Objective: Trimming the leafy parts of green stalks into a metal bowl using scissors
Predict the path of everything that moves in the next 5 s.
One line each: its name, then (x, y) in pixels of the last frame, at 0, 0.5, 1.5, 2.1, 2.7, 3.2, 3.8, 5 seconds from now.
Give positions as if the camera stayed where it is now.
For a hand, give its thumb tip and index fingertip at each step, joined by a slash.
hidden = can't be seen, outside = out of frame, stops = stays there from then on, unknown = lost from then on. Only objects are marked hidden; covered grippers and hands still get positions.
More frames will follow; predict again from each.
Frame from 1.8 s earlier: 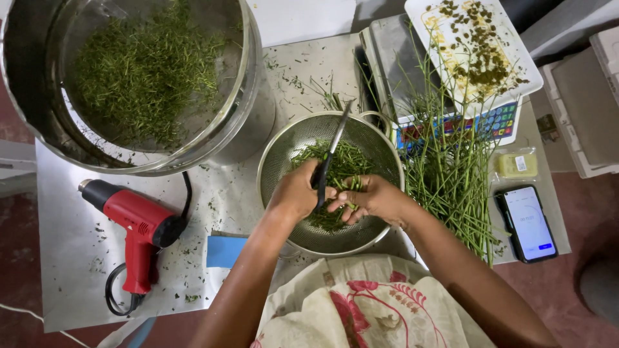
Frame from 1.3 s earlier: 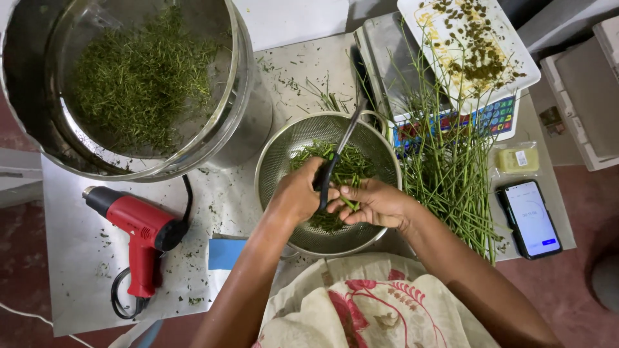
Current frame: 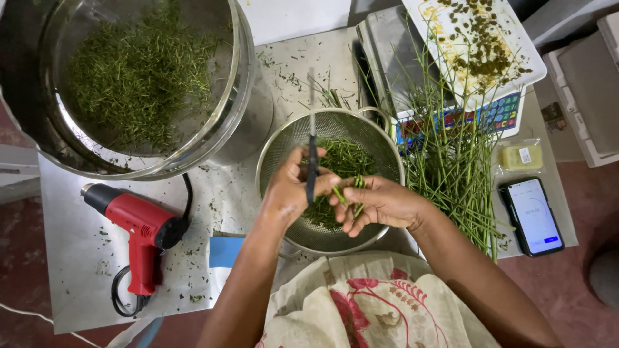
black-handled scissors: (312, 143) (314, 137) (336, 197) (333, 197) (332, 198) (321, 195) (338, 165) (348, 178)
small bunch of short green stalks: (349, 194) (347, 187) (355, 176) (347, 177) (345, 178) (342, 182) (348, 198) (344, 201)
left hand: (341, 181)/(327, 153) (335, 174)/(320, 147) (342, 225)/(342, 207) (339, 218)/(342, 211) (341, 217)/(345, 211) (342, 224)/(344, 210) (339, 199)/(335, 170) (345, 212)/(335, 178)
right hand: (345, 193)/(332, 202) (340, 191)/(331, 197) (354, 180)/(350, 188) (341, 176)/(342, 184) (337, 182)/(339, 187) (342, 173)/(337, 183) (365, 152)/(328, 177) (358, 162)/(330, 184)

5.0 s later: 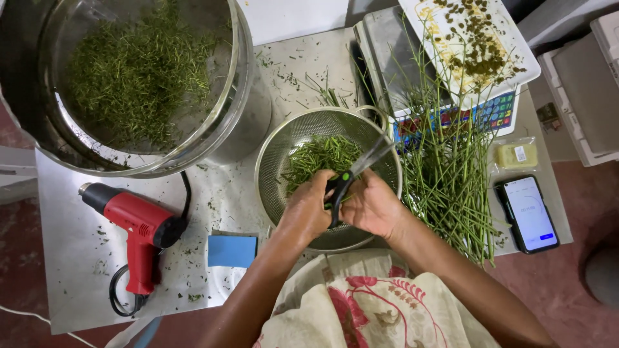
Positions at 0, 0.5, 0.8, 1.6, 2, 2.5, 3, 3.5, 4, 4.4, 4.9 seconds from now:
black-handled scissors: (347, 176) (301, 149) (305, 153) (334, 197) (333, 199) (328, 196) (316, 181) (318, 156) (327, 162) (331, 165) (330, 154)
small bunch of short green stalks: (343, 198) (333, 181) (342, 186) (367, 180) (356, 183) (344, 173) (347, 178) (339, 185) (340, 189) (337, 194) (335, 200)
left hand: (344, 209)/(334, 176) (332, 182)/(313, 159) (337, 185)/(319, 163) (331, 236)/(336, 198) (331, 232)/(337, 204) (331, 222)/(336, 211) (325, 208)/(326, 194) (329, 188)/(318, 169) (326, 200)/(323, 166) (321, 203)/(320, 167) (331, 196)/(330, 159)
right hand: (357, 160)/(329, 182) (343, 176)/(334, 186) (341, 184)/(332, 189) (356, 178)/(357, 185) (348, 187)/(347, 191) (341, 175)/(342, 169) (343, 148)/(336, 174) (343, 180)/(328, 181) (341, 182)/(333, 183) (334, 194)/(327, 191) (336, 209)/(326, 203)

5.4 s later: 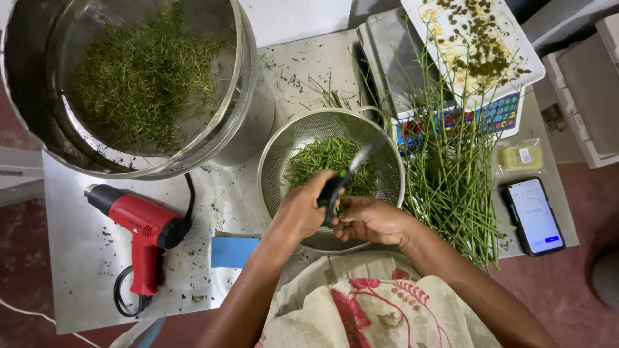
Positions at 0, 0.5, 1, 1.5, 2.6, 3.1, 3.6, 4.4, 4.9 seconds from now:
black-handled scissors: (343, 175) (328, 162) (324, 158) (320, 157) (342, 191) (335, 196) (329, 201) (318, 159) (337, 153)
small bunch of short green stalks: (339, 208) (337, 200) (337, 199) (334, 201) (357, 182) (346, 178) (346, 181) (345, 186) (342, 191)
left hand: (339, 210)/(340, 174) (330, 195)/(319, 166) (332, 194)/(324, 165) (333, 190)/(323, 166) (336, 226)/(341, 197) (340, 219)/(342, 211) (339, 218)/(342, 211) (329, 189)/(322, 164) (346, 191)/(335, 162)
right hand: (341, 220)/(330, 210) (335, 209)/(329, 206) (342, 210)/(331, 197) (339, 201)/(334, 200) (355, 185)/(360, 196) (348, 180)/(350, 183) (338, 202)/(339, 191) (349, 204)/(326, 187) (342, 202)/(325, 188)

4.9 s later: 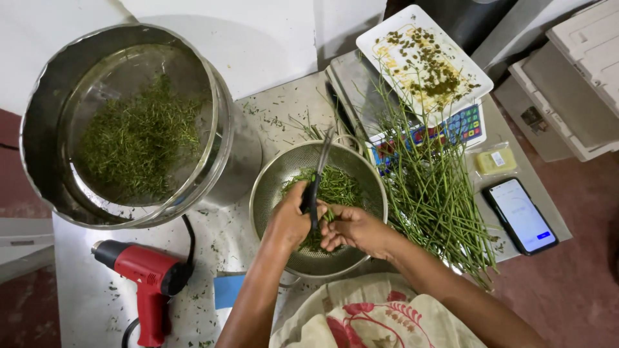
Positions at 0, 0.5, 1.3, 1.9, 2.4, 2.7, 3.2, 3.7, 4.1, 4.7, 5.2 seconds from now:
black-handled scissors: (316, 180) (322, 171) (323, 176) (289, 178) (307, 187) (323, 187) (324, 196) (318, 179) (308, 187) (289, 204) (302, 191)
small bunch of short green stalks: (328, 215) (334, 212) (334, 211) (330, 211) (322, 224) (325, 231) (335, 219) (339, 214) (337, 216) (333, 219) (329, 223)
left hand: (329, 213)/(317, 189) (334, 205)/(323, 178) (331, 210)/(315, 181) (304, 204)/(289, 178) (317, 220)/(305, 193) (324, 225)/(318, 193) (315, 229)/(309, 196) (329, 209)/(317, 181) (334, 215)/(328, 189) (312, 229)/(300, 201) (325, 224)/(313, 195)
right hand: (330, 225)/(314, 215) (337, 221)/(323, 209) (337, 202)/(321, 199) (338, 191)/(313, 203) (332, 215)/(325, 213) (325, 227)/(316, 231) (335, 215)/(323, 222) (346, 221)/(345, 229) (337, 224)/(329, 224) (327, 252)/(302, 220) (327, 232)/(325, 238)

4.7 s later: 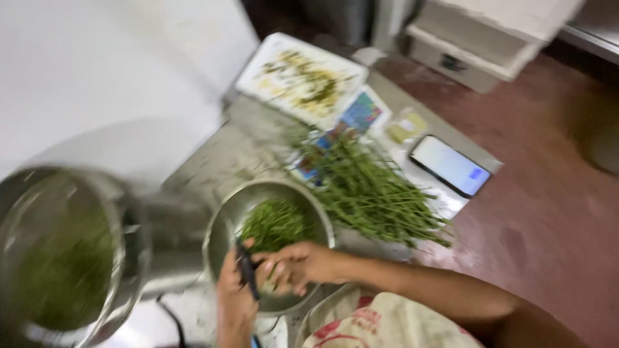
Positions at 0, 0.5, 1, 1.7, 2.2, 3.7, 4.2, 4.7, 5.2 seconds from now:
black-handled scissors: (240, 249) (241, 236) (250, 236) (253, 227) (245, 229) (247, 232) (247, 228) (256, 246) (279, 241)
small bunch of short green stalks: (285, 246) (277, 253) (282, 257) (282, 255) (278, 257) (279, 255) (279, 251) (290, 227) (289, 223)
left hand: (270, 264)/(252, 242) (272, 257)/(254, 233) (278, 256)/(259, 233) (278, 247)/(256, 226) (272, 248)/(251, 228) (276, 248)/(253, 229) (274, 242)/(254, 228) (277, 265)/(261, 242) (291, 277)/(280, 246)
right hand: (285, 281)/(256, 260) (278, 263)/(280, 269) (279, 263)/(275, 270) (287, 257)/(280, 264) (283, 261)/(282, 265) (282, 252)/(281, 265) (276, 250)/(274, 262) (293, 230)/(292, 240) (290, 224)/(292, 228)

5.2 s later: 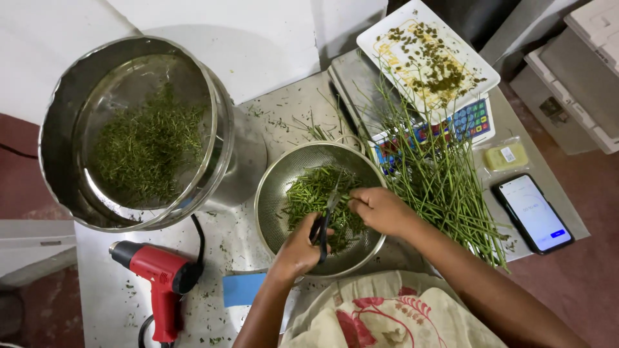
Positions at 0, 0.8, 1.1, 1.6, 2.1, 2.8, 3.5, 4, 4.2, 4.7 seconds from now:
black-handled scissors: (328, 211) (334, 219) (331, 220) (325, 225) (327, 225) (327, 219) (321, 221) (295, 225) (302, 219) (296, 228)
small bunch of short green stalks: (348, 198) (339, 202) (336, 201) hidden hidden hidden hidden hidden hidden hidden
left hand: (329, 249)/(325, 216) (343, 243)/(344, 236) (340, 236)/(342, 231) (342, 231)/(345, 223) (336, 256)/(341, 228) (341, 241)/(341, 226) (340, 233)/(343, 228) (307, 246)/(323, 246) (314, 243)/(315, 220) (319, 247)/(303, 222)
right hand: (350, 199)/(347, 203) (340, 204)/(342, 203) (338, 202)/(345, 208) (338, 192)/(346, 200) (335, 208)/(336, 214) (335, 203)/(335, 215) (336, 213)/(338, 202) (314, 245)/(316, 242) (356, 241)/(348, 240) (448, 284)/(448, 290)

